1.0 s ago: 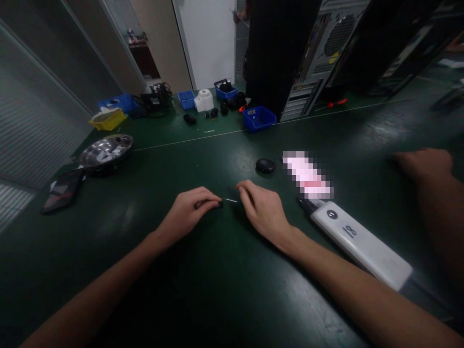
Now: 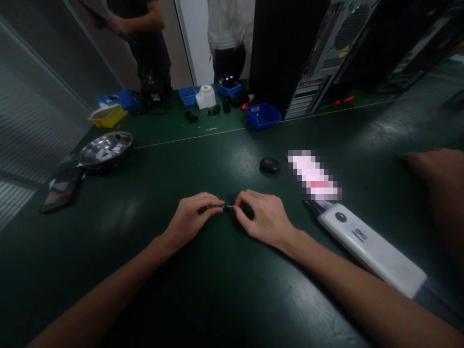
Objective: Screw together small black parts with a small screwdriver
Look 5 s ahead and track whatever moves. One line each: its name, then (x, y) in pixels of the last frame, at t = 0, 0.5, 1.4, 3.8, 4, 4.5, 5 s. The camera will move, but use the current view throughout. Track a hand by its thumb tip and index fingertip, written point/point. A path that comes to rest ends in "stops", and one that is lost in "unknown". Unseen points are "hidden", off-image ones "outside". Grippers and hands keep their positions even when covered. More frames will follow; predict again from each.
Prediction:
small black-handled screwdriver: (233, 207) (239, 213) (246, 201) (245, 202) (245, 202) (237, 202) (237, 205)
right hand: (237, 208)/(238, 209) (233, 213)/(233, 214) (244, 199)/(246, 201) (242, 200)/(244, 202) (242, 200)/(245, 202) (239, 202)/(243, 204) (238, 205)/(239, 207)

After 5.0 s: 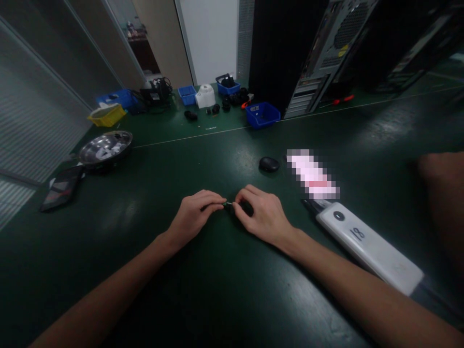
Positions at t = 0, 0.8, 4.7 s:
small black-handled screwdriver: (236, 204) (245, 203) (244, 202)
small black plastic part: (224, 205) hidden (125, 198)
left hand: (220, 206)/(228, 202) (222, 209)/(234, 194) (117, 204)/(117, 200)

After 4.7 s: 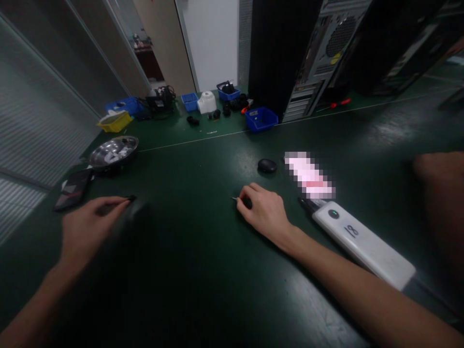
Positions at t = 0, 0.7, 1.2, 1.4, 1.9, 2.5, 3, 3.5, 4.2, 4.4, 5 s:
small black-handled screwdriver: (242, 201) (235, 201) (234, 205) (234, 206) (234, 207) (237, 209) (235, 204) (239, 201) stops
small black plastic part: (131, 198) (221, 201) (223, 204) (223, 204) (223, 205) (225, 206) (224, 202) (227, 201) (232, 194) (236, 199) (114, 207)
left hand: (124, 203)/(124, 200) (217, 203)/(224, 197) (218, 205)/(226, 199) (218, 206)/(226, 200) (215, 206)/(226, 202) (221, 210)/(229, 205) (219, 206)/(228, 197) (219, 205)/(231, 193) (221, 201)/(234, 197) (226, 202)/(239, 198) (105, 218)/(110, 206)
right hand: (239, 199)/(242, 201) (237, 201)/(240, 202) (234, 205)/(236, 206) (234, 205)/(237, 206) (233, 207)/(235, 208) (231, 206)/(232, 208) (234, 202)/(236, 203) (236, 200)/(239, 201) (242, 196)/(245, 198) stops

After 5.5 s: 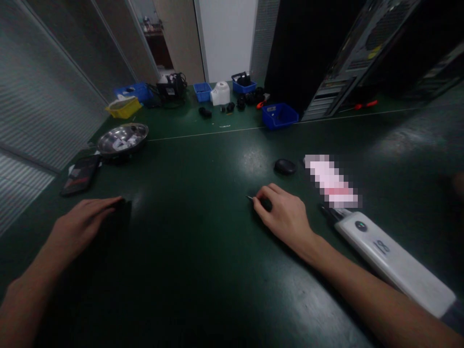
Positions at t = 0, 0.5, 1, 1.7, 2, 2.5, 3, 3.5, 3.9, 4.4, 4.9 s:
small black plastic part: (124, 202) (134, 202) (109, 198) (96, 201) (94, 203) (95, 203) (95, 202) (93, 204) (92, 203) (93, 204) (168, 205)
left hand: (109, 215)/(117, 200) (121, 214)/(128, 198) (103, 208)/(105, 196) (90, 208)/(92, 199) (89, 207)/(87, 201) (88, 206)/(89, 200) (88, 209)/(92, 199) (86, 208)/(91, 202) (89, 209)/(92, 201) (85, 211)/(87, 204) unknown

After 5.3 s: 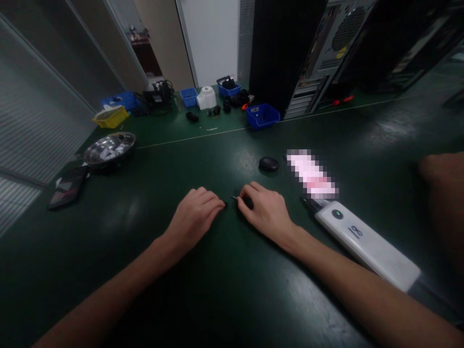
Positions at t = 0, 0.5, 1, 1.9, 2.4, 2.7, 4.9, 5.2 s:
small black plastic part: (224, 205) (224, 201) (224, 204) (226, 205) (225, 204) (225, 207) (86, 205) (211, 202)
left hand: (218, 207)/(223, 205) (220, 204)/(227, 196) (219, 205)/(229, 200) (220, 209)/(232, 199) (217, 210)/(229, 197) (220, 213)/(231, 205) (96, 204)/(98, 202) (199, 206)/(203, 201)

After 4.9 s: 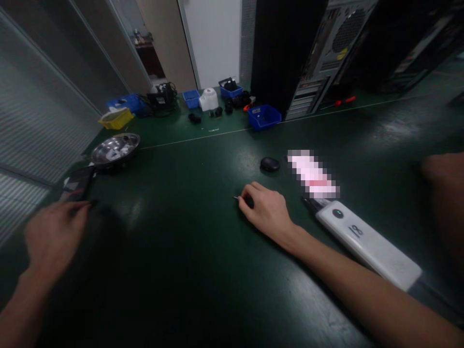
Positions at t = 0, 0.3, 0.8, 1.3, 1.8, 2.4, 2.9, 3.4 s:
small black-handled screwdriver: (244, 200) (244, 200) (238, 202) (236, 206) (235, 207) (240, 209) (235, 204) (241, 205)
small black plastic part: (94, 203) (212, 201) (224, 203) (223, 206) stops
left hand: (103, 201)/(104, 200) (201, 204)/(205, 200) (219, 207)/(226, 199) (219, 209)/(227, 203) (220, 212)/(228, 206) (222, 212)/(231, 205) (221, 211)/(228, 201) (221, 213)/(232, 201)
right hand: (242, 198)/(245, 200) (241, 198)/(245, 200) (239, 201)/(242, 203) (236, 205)/(239, 206) (234, 207)/(236, 208) (233, 208)/(234, 208) (235, 204)/(237, 205) (238, 203)/(240, 204)

